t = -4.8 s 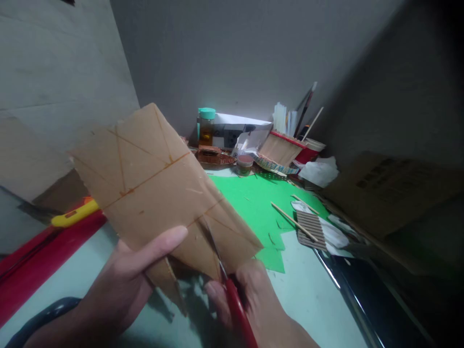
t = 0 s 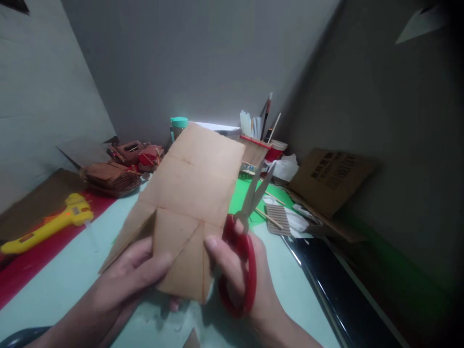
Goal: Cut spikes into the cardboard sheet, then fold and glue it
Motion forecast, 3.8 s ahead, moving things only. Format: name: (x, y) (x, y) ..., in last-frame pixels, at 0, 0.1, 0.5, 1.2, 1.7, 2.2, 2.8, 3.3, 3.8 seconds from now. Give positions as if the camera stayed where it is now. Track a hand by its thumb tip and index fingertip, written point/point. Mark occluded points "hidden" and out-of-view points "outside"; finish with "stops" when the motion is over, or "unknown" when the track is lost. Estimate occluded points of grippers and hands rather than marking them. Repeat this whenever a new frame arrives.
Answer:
marked brown cardboard sheet: (190, 205) (187, 207) (127, 176) (117, 172) (121, 175) (127, 179) (114, 173) (126, 178) (118, 175)
red-handled scissors: hidden (240, 234) (217, 242) (193, 273) (194, 267) (195, 270) (189, 267) (195, 272) (191, 266)
left hand: (177, 252)/(186, 240) (178, 249)/(184, 239) (138, 215)/(144, 207) (142, 216)/(141, 210) (150, 221)/(151, 214) (155, 217)/(153, 210) (149, 216)/(143, 214) (154, 222)/(163, 204) (150, 218)/(161, 208)

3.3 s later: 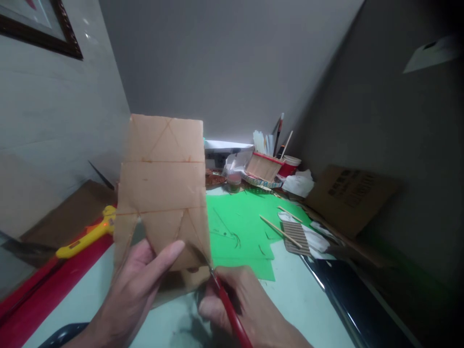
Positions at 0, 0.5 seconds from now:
right hand: (199, 309)/(215, 313) (194, 291)/(215, 309)

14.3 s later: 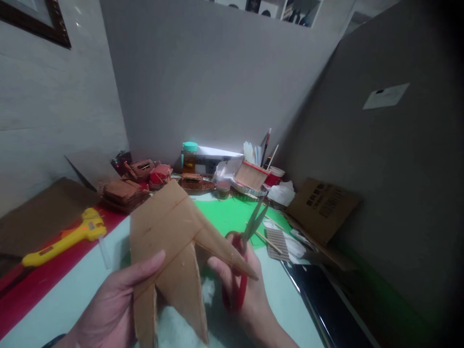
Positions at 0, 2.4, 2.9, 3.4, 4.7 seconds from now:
marked brown cardboard sheet: (173, 246) hidden hidden hidden (121, 217)
red-handled scissors: (241, 249) hidden hidden (206, 289) hidden

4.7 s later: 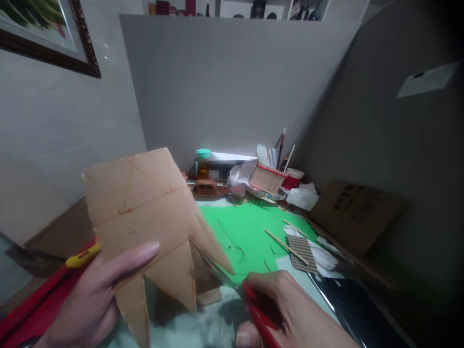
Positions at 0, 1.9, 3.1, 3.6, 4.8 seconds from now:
marked brown cardboard sheet: (145, 224) (163, 238) (151, 226) (170, 234) (161, 219)
red-handled scissors: hidden (243, 312) (238, 276) (271, 261) (324, 303)
thin cardboard offcut: hidden hidden (207, 243) (224, 257) (301, 305)
left hand: (159, 249)/(156, 224) (183, 275)/(162, 230) (160, 243)/(165, 227) (187, 248)/(188, 235) (169, 243)/(174, 219)

